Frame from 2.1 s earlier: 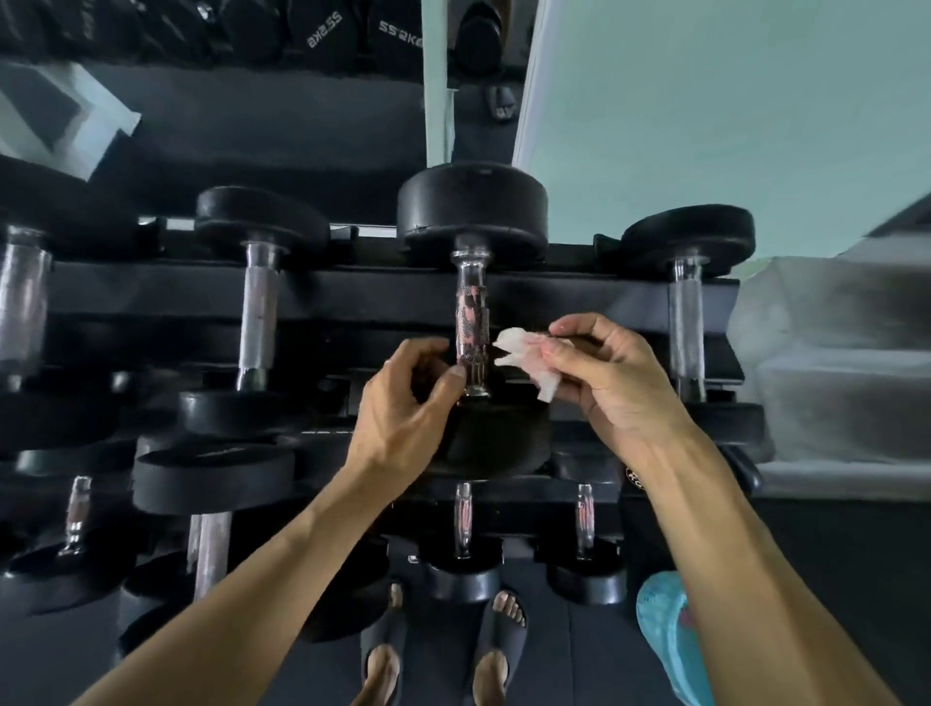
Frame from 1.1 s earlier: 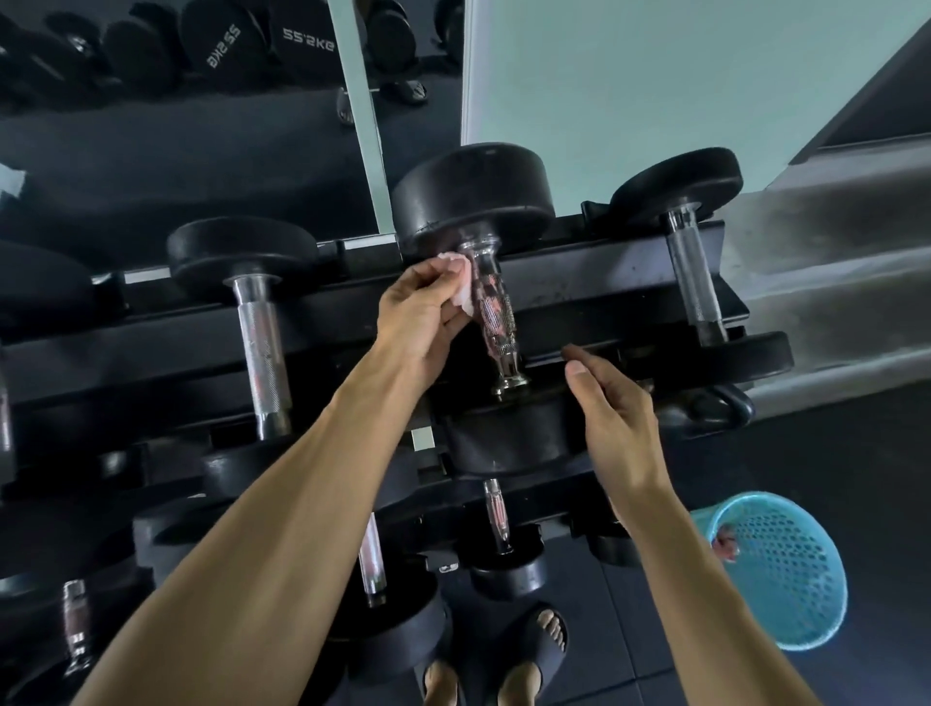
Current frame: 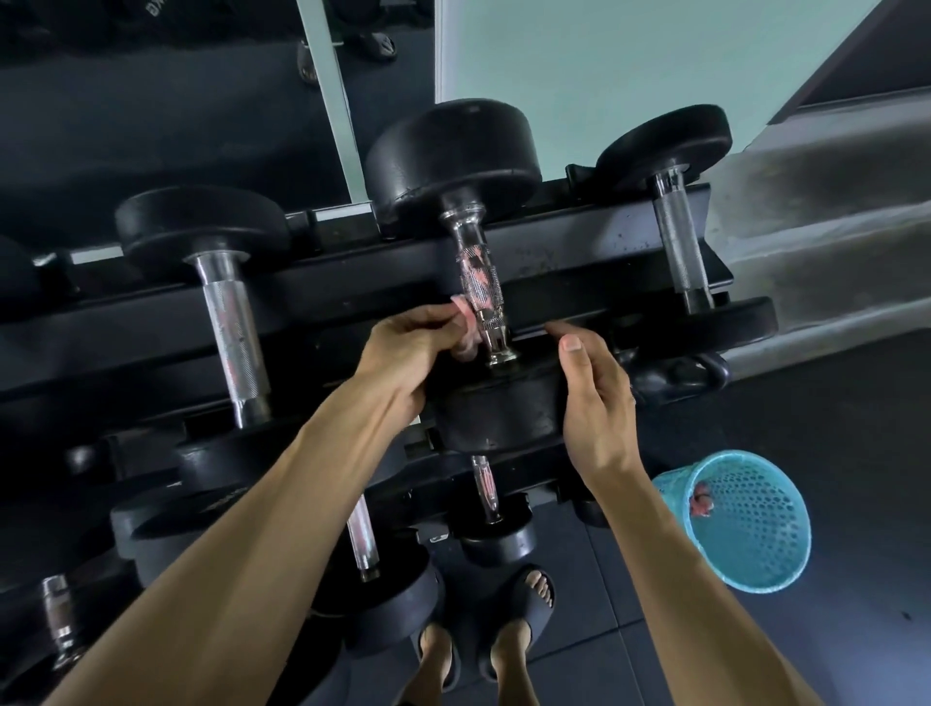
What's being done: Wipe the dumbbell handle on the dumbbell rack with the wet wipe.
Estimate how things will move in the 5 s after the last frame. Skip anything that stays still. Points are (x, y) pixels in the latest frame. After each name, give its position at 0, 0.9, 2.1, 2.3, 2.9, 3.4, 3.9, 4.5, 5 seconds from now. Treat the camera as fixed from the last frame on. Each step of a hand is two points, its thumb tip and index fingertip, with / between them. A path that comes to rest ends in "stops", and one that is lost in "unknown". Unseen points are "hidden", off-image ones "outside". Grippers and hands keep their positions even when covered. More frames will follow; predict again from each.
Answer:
white wet wipe with pink stains: (465, 329) (473, 331) (463, 280) (458, 268) (463, 245) (487, 276) (479, 290) (503, 276) (501, 275)
left hand: (468, 332)/(469, 322) (484, 331)/(468, 328) (479, 276)/(470, 275) (471, 262)/(461, 261) (474, 244)/(464, 250) (488, 281)/(484, 277) (486, 290)/(474, 292) (512, 269)/(507, 264) (512, 270)/(506, 264)

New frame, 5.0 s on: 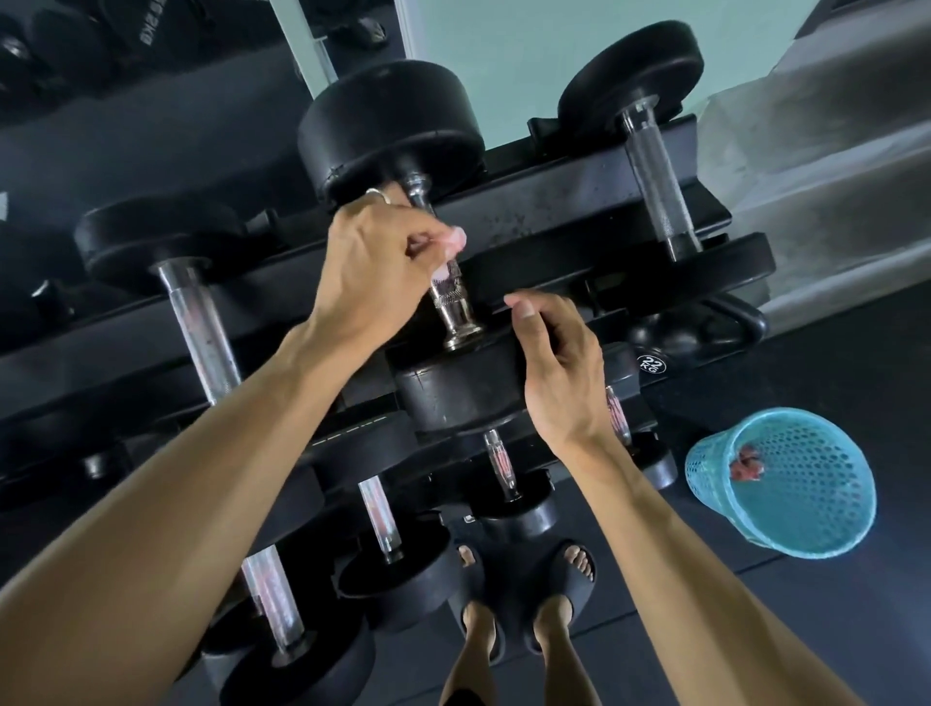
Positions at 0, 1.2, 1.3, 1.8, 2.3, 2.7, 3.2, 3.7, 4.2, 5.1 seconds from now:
white wet wipe with pink stains: (451, 247) (456, 247) (473, 302) (455, 317) (263, 410) (188, 427) (207, 289) (201, 282) (200, 311) (201, 309)
left hand: (460, 241)/(455, 235) (449, 248)/(455, 240) (477, 301)/(477, 293) (454, 318)/(446, 310) (261, 388)/(272, 388) (187, 410)/(185, 408) (157, 404)/(193, 447) (164, 411)/(192, 452) (159, 410)/(195, 448) (156, 408)/(192, 447)
right hand: (528, 305)/(501, 301) (521, 339)/(546, 294) (516, 336)/(547, 294) (513, 337)/(543, 299) (284, 419)/(260, 378) (184, 424)/(153, 410) (208, 283)/(192, 274) (201, 284)/(194, 263) (210, 320)/(188, 297) (193, 308)/(196, 308)

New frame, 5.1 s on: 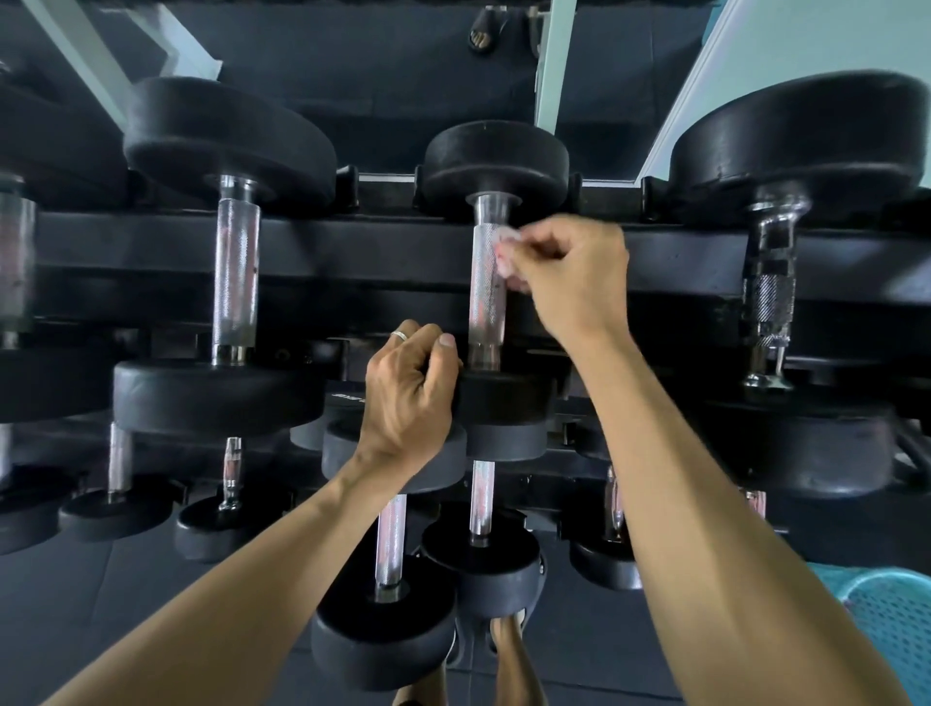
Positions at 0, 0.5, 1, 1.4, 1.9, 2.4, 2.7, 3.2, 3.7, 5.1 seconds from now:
white wet wipe with pink stains: (505, 252) (508, 323) (504, 341) (503, 339) (508, 249) (455, 269) (454, 263) (481, 327) (526, 315) (474, 305)
left hand: (438, 332)/(432, 378) (446, 342)/(445, 365) (462, 349)/(447, 368) (452, 348)/(440, 370) (451, 347)/(436, 369) (453, 348)/(438, 371) (454, 346)/(441, 368) (452, 343)/(440, 365) (454, 347)/(446, 367) (478, 298)/(497, 294)
right hand: (498, 247)/(502, 249) (499, 337)/(499, 328) (505, 364)/(493, 351) (505, 351)/(491, 336) (505, 273)/(492, 250) (521, 297)/(465, 270) (538, 247)/(469, 262) (536, 279)/(477, 315) (542, 323)/(527, 315) (525, 402)/(520, 354)

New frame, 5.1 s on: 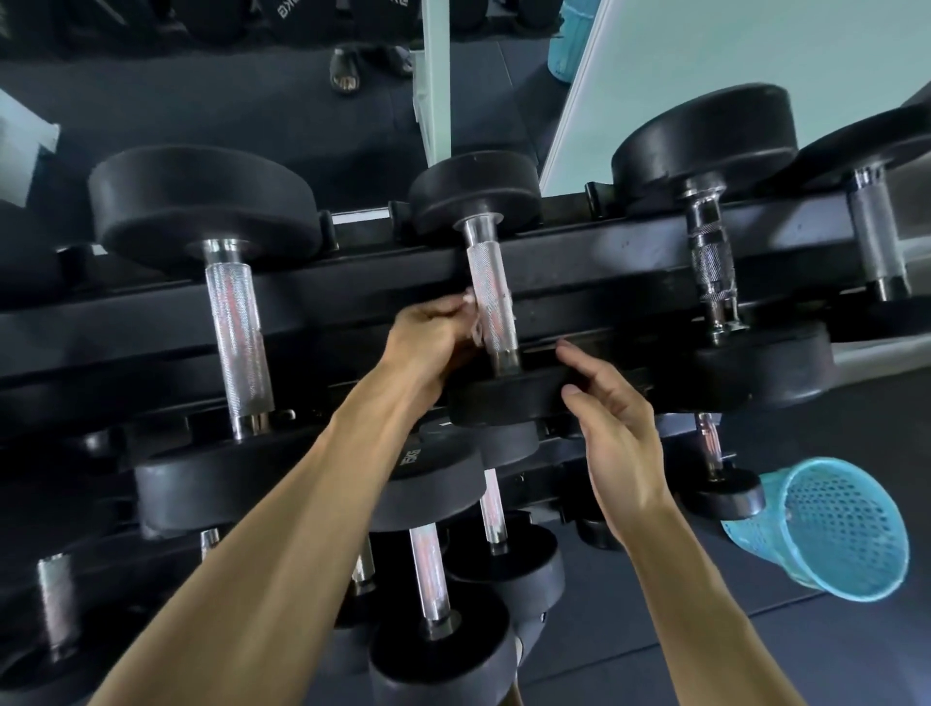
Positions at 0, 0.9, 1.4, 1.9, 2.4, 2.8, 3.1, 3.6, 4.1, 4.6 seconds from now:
white wet wipe with pink stains: (474, 317) (476, 339) (470, 309) (480, 326) (485, 330) (471, 248) (493, 263) (490, 228) (506, 250) (522, 344)
left hand: (478, 310)/(492, 303) (477, 338)/(490, 334) (479, 311)/(476, 301) (493, 329)/(480, 324) (495, 319)/(497, 325) (482, 256)/(466, 253) (499, 264)/(483, 255) (491, 222)/(480, 226) (512, 254)/(507, 246) (524, 349)/(516, 340)
right hand: (560, 389)/(550, 347) (545, 393)/(562, 332) (542, 392)/(560, 333) (540, 394)/(558, 336) (541, 393)/(559, 337) (544, 396)/(559, 339) (532, 391)/(560, 336) (539, 395)/(560, 340) (534, 395)/(550, 341) (542, 404)/(548, 342)

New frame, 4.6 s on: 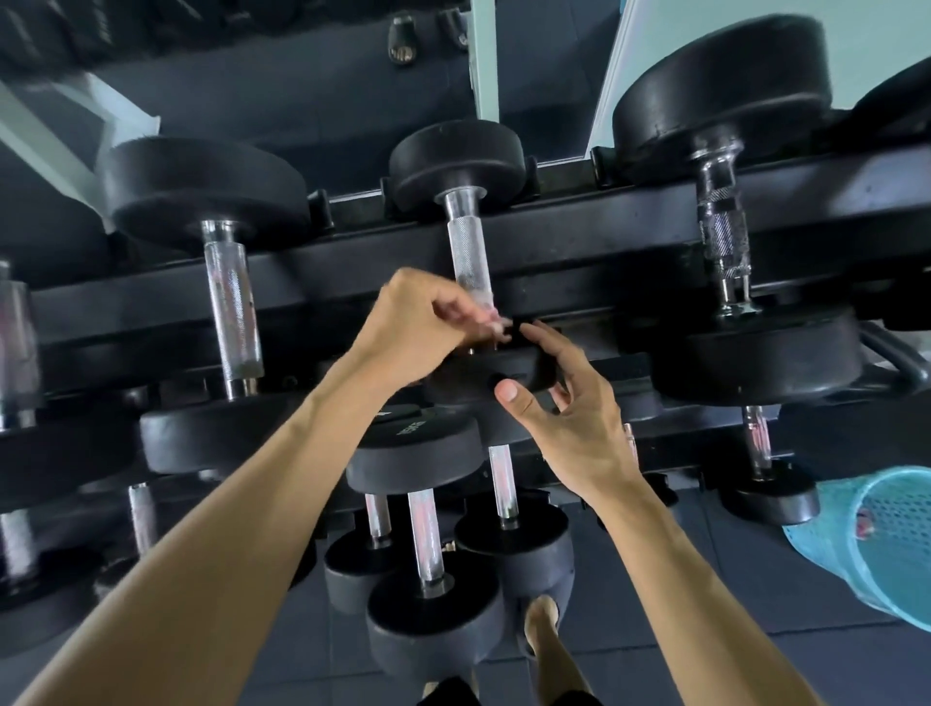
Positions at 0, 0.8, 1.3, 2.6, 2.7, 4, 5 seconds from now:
white wet wipe with pink stains: (495, 323) (474, 201) (491, 255) (502, 322) (489, 316) (213, 243) (238, 333)
left hand: (496, 329)/(488, 320) (476, 199)/(482, 196) (484, 260)/(502, 241) (503, 329)/(515, 331) (491, 320)/(500, 316) (177, 377)/(204, 414) (172, 377)/(205, 410)
right hand: (494, 386)/(516, 322) (503, 386)/(519, 319) (500, 387)/(518, 320) (491, 382)/(544, 324) (490, 371)/(541, 315) (203, 241)/(213, 230) (241, 323)/(247, 339)

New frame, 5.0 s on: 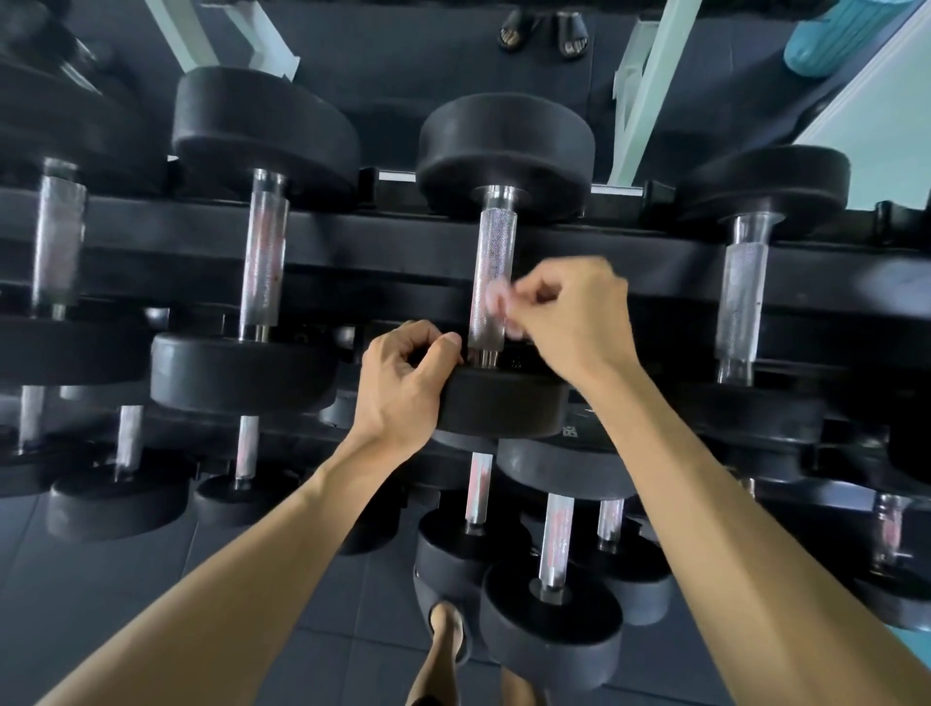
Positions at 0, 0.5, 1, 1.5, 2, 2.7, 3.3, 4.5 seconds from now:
white wet wipe with pink stains: (502, 304) (498, 345) (515, 278) (518, 255) (497, 230) (488, 320) (516, 331) (467, 247)
left hand: (454, 335)/(446, 371) (453, 338)/(445, 370) (448, 334)/(448, 368) (447, 336)/(452, 371) (449, 337)/(454, 373) (447, 333)/(453, 369) (446, 335)/(453, 372) (465, 244)/(470, 236)
right hand: (506, 295)/(511, 313) (503, 335)/(510, 338) (511, 289)/(508, 279) (501, 253)/(502, 259) (509, 231)/(493, 231) (519, 318)/(504, 300) (529, 346)/(509, 335) (538, 354)/(522, 345)

